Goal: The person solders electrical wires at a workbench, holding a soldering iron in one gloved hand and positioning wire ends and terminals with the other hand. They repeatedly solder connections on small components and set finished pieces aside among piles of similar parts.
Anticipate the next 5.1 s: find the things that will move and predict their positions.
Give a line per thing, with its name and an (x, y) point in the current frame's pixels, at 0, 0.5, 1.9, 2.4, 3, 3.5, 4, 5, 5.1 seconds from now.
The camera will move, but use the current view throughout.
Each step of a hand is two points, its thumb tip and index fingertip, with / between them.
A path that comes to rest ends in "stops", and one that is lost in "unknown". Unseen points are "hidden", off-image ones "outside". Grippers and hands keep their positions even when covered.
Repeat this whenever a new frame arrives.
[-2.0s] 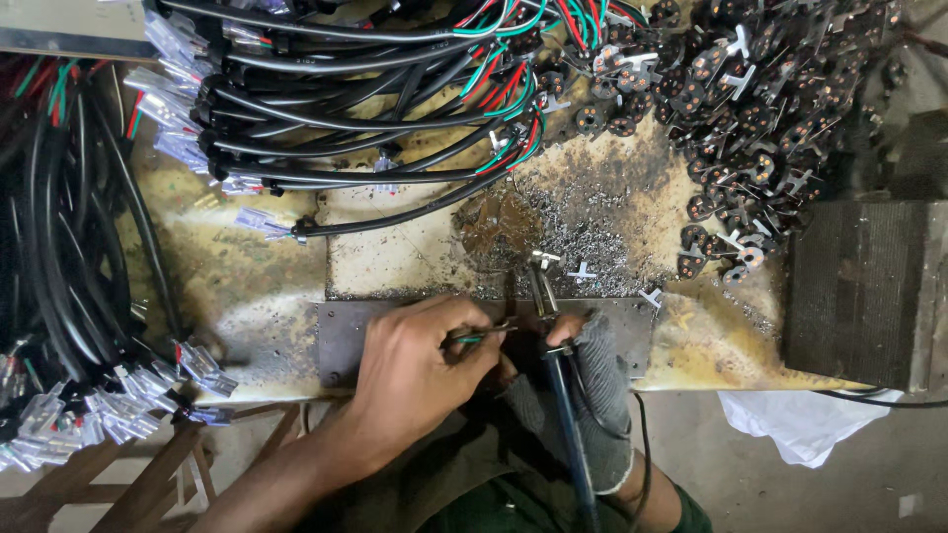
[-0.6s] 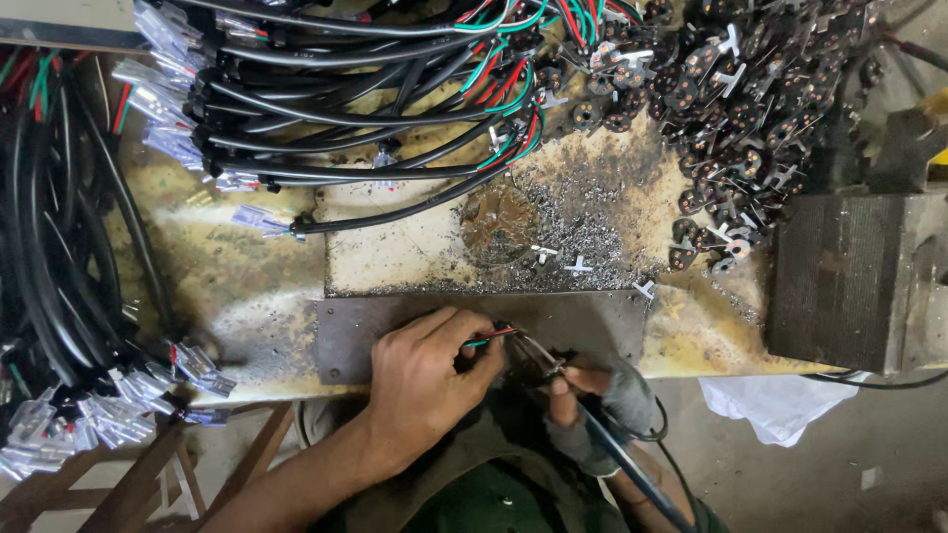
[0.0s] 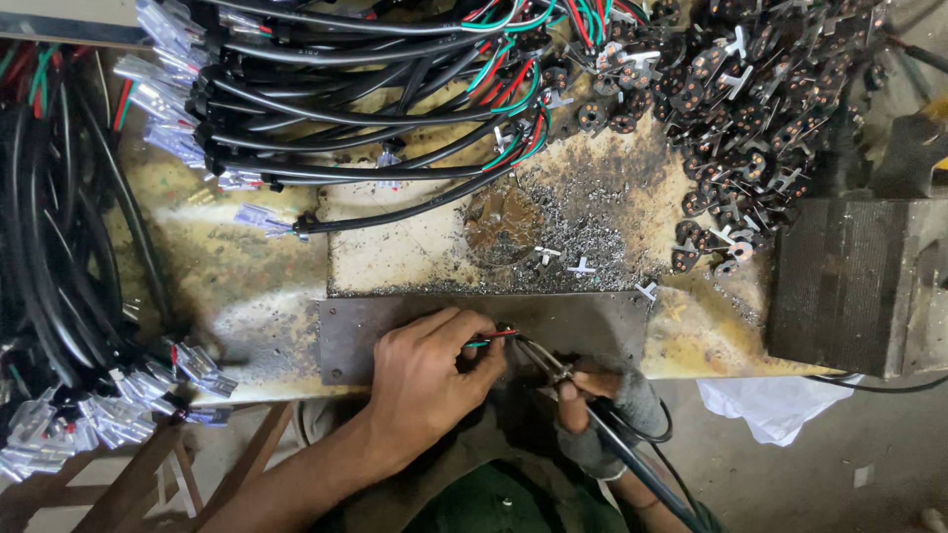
blue-handled soldering iron: (598, 420) (588, 435) (599, 416) (588, 412) (560, 415) (547, 418) (558, 389) (573, 396) (569, 398)
black cable with red and green wires: (480, 342) (478, 341) (475, 343) (475, 343) (473, 348) (474, 349) (476, 347) (467, 369) (469, 363)
right hand: (570, 388)/(588, 376) (546, 390)/(548, 391) (574, 379)/(587, 371) (556, 382)/(574, 370) (529, 397)/(520, 378) (522, 406)/(511, 389) (505, 347)/(535, 338) (514, 355)/(565, 350) (515, 357)/(559, 353)

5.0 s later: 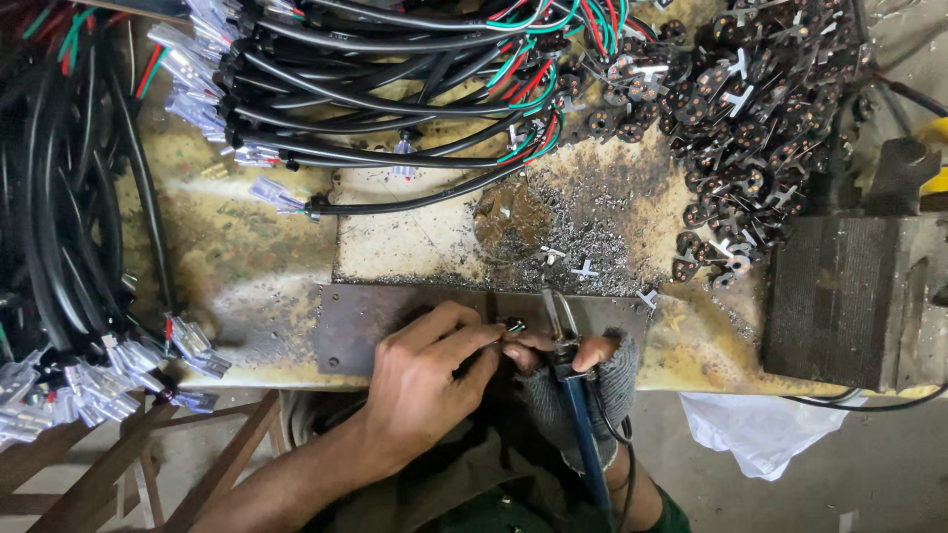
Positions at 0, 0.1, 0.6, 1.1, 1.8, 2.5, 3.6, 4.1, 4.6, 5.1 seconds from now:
blue-handled soldering iron: (573, 397) (569, 399) (574, 402) (590, 386) (609, 382) (548, 381) (562, 445) (589, 425) (600, 434) (572, 453)
black cable with red and green wires: (471, 358) (471, 357) (464, 349) (472, 354) (498, 267) (493, 330) (485, 336) stops
round black contact disc with metal tab: (512, 326) (511, 323) (509, 322) (509, 330) (540, 255) (519, 327) (494, 333) stops
left hand: (491, 349)/(496, 328) (492, 346)/(493, 330) (487, 353)/(493, 333) (501, 357)/(495, 342) (486, 257)/(472, 269) (490, 338)/(482, 350) (484, 343)/(470, 342) (476, 345)/(466, 336) (485, 344)/(471, 336) (485, 346)/(472, 336)
right hand: (515, 354)/(567, 350) (515, 356)/(561, 353) (578, 362)/(577, 363) (520, 351)/(576, 335) (557, 354)/(611, 341) (578, 343)/(545, 350) (542, 398)/(554, 396) (554, 382)/(574, 370) (562, 379)/(567, 384) (555, 404)/(559, 400)

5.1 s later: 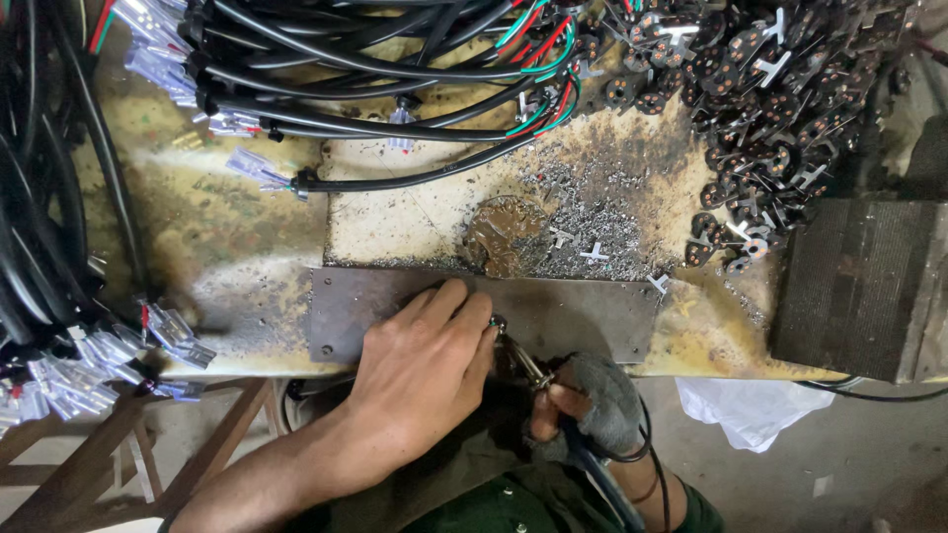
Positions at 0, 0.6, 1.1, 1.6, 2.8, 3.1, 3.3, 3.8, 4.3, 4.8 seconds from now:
blue-handled soldering iron: (575, 440) (601, 423) (585, 409) (739, 365) (601, 374) (633, 367) (641, 329) (621, 338) (583, 360) (581, 367)
black cable with red and green wires: (490, 324) (491, 325) (327, 380) (324, 382) (320, 385) (324, 381) (327, 381) (353, 351) (382, 317) (414, 279)
round black contact disc with metal tab: (498, 324) (498, 324) (498, 324) (497, 325) (498, 324) (499, 322) (501, 322) (484, 319) (509, 310) (544, 173)
round black contact disc with metal tab: hidden hidden hidden hidden (582, 305) (585, 295) (585, 295) (590, 279) (538, 307) (533, 311)
left hand: (490, 336)/(476, 326) (488, 334)/(478, 323) (490, 330)/(477, 319) (491, 332)/(478, 323) (484, 336)/(475, 324) (487, 337)/(475, 321) (486, 335)/(472, 327) (479, 332)/(461, 334) (502, 334)/(486, 333) (422, 317)/(442, 241)
right hand: (558, 391)/(562, 385) (568, 380)/(586, 366) (559, 367)/(577, 352) (694, 278)/(726, 275) (605, 334)/(612, 327) (634, 305)/(628, 317) (559, 306)/(629, 270) (575, 277)/(610, 267) (539, 323)/(575, 322) (526, 325)/(582, 318)

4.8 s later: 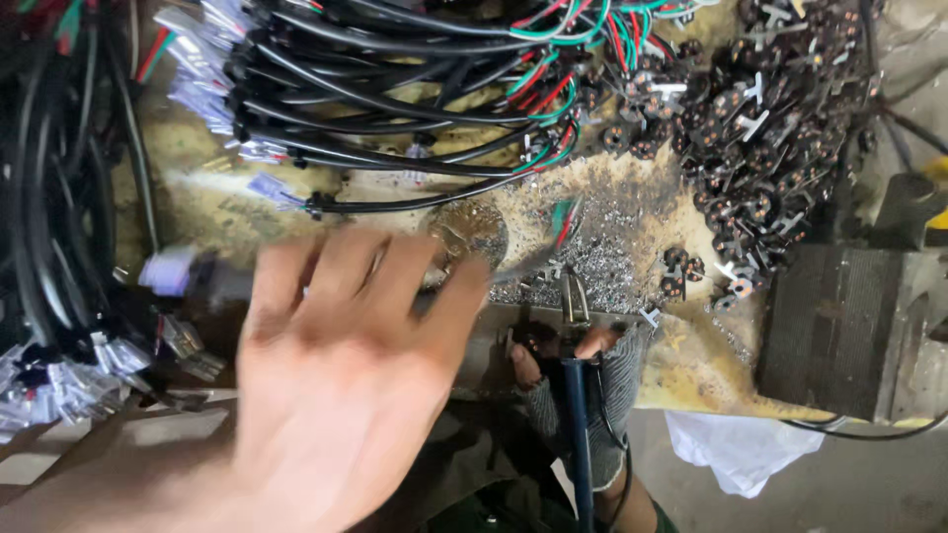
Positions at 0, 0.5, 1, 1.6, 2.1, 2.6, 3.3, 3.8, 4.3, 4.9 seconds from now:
blue-handled soldering iron: (575, 394) (563, 394) (576, 402) (634, 401) (608, 396) (610, 398) (595, 403) (567, 409) (582, 414) (581, 460)
black cable with red and green wires: (422, 301) (402, 19) (402, 19) (402, 19) (402, 19) (402, 19) hidden hidden hidden hidden
black cable with red and green wires: hidden hidden hidden (478, 403) (500, 373) (490, 384) (471, 368) (436, 296) (474, 358) (479, 364)
round black contact disc with metal tab: (545, 209) (607, 3) (607, 3) (607, 3) (607, 3) (607, 3) hidden hidden hidden hidden
round black contact disc with metal tab: (530, 338) (518, 340) (507, 344) stops
left hand: (432, 335)/(455, 265) (172, 297)/(126, 325) (81, 343)/(42, 352) (431, 439)/(419, 429) (504, 380)/(500, 370) (519, 393)/(499, 371) (500, 347)/(488, 344) (453, 290)/(440, 294) (496, 353)/(482, 350) (500, 354)/(484, 353)
right hand: (523, 351)/(577, 346) (512, 362)/(554, 354) (535, 373)/(570, 363) (582, 367)/(632, 364) (532, 364)/(599, 350) (532, 366)/(600, 353) (529, 355)/(593, 360) (514, 370)/(561, 363) (553, 369)/(586, 364) (561, 415)/(573, 423)

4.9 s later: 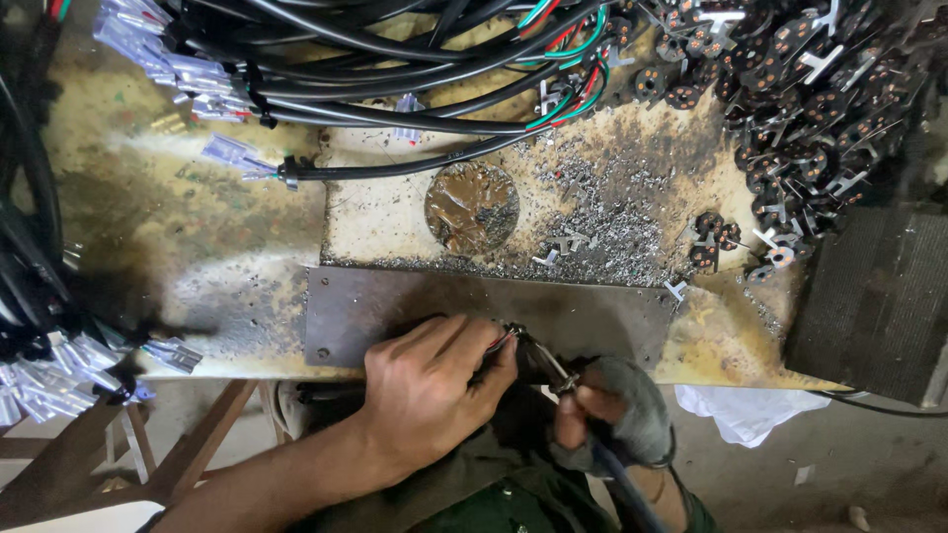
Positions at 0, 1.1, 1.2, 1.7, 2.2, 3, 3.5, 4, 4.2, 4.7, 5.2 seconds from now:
blue-handled soldering iron: (595, 444) (592, 457) (616, 447) (610, 451) (617, 455) (563, 437) (562, 438) (590, 392) (582, 436) (593, 404) (607, 395)
black cable with red and green wires: (487, 355) (489, 358) (490, 359) (491, 356) (492, 354) (491, 354) (490, 361) (490, 357) (495, 360) (512, 354) (514, 363)
left hand: (511, 343)/(492, 344) (509, 338)/(490, 345) (509, 339)/(488, 346) (507, 338)/(489, 342) (509, 337)/(487, 347) (509, 342)/(486, 346) (509, 340)/(485, 351) (502, 372)/(486, 350) (518, 384)/(493, 343) (508, 376)/(509, 362) (513, 375)/(508, 367)
right hand: (574, 396)/(588, 406) (577, 402)/(588, 413) (592, 389)/(573, 399) (598, 402)/(593, 418) (594, 399)/(581, 404) (525, 405)/(555, 394) (543, 413)/(534, 400) (511, 363)/(577, 353) (584, 414)/(511, 391) (531, 355)/(586, 353) (524, 349)/(584, 340)

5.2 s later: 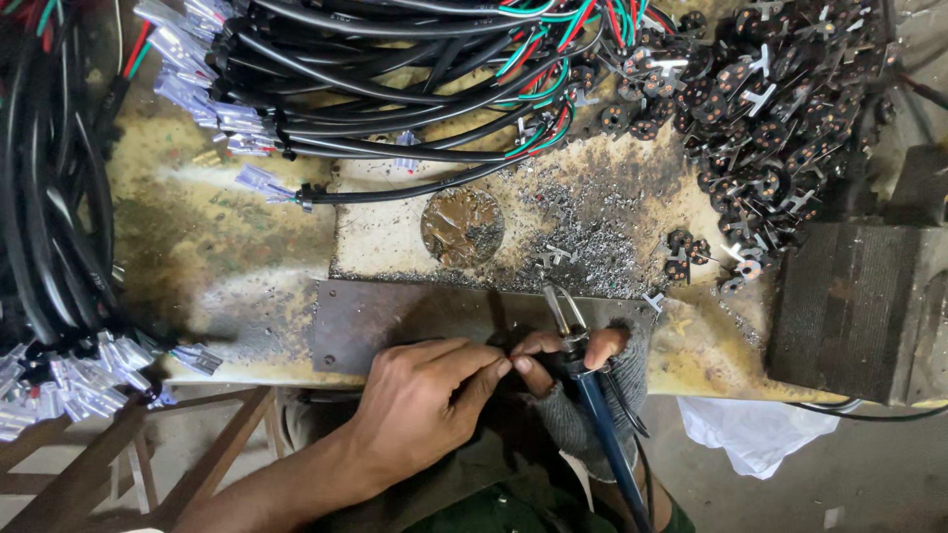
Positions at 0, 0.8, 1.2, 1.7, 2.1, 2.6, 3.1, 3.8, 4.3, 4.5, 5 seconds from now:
blue-handled soldering iron: (591, 397) (583, 399) (546, 395) (555, 399) (565, 417) (565, 452) (563, 450) (580, 442) (599, 438) (602, 438) (585, 456)
black cable with red and green wires: (501, 361) (439, 310) (488, 343) (457, 377) (485, 355) (326, 383) stops
round black contact disc with metal tab: (504, 343) (478, 328) (483, 335) (491, 342) (495, 354) (488, 342) stops
left hand: (501, 372)/(496, 365) (462, 286)/(446, 300) (483, 358)/(476, 351) (479, 373)/(477, 363) (481, 351)/(468, 350) (478, 361)/(466, 358) stops
right hand: (515, 356)/(569, 346) (511, 364)/(568, 354) (564, 357)/(540, 364) (559, 362)/(547, 369) (523, 387)/(566, 353) (559, 412)/(571, 406) (532, 410)/(528, 426) (549, 395)/(563, 390) (580, 405)/(590, 401) (562, 390)/(578, 391) (554, 395)/(551, 394)

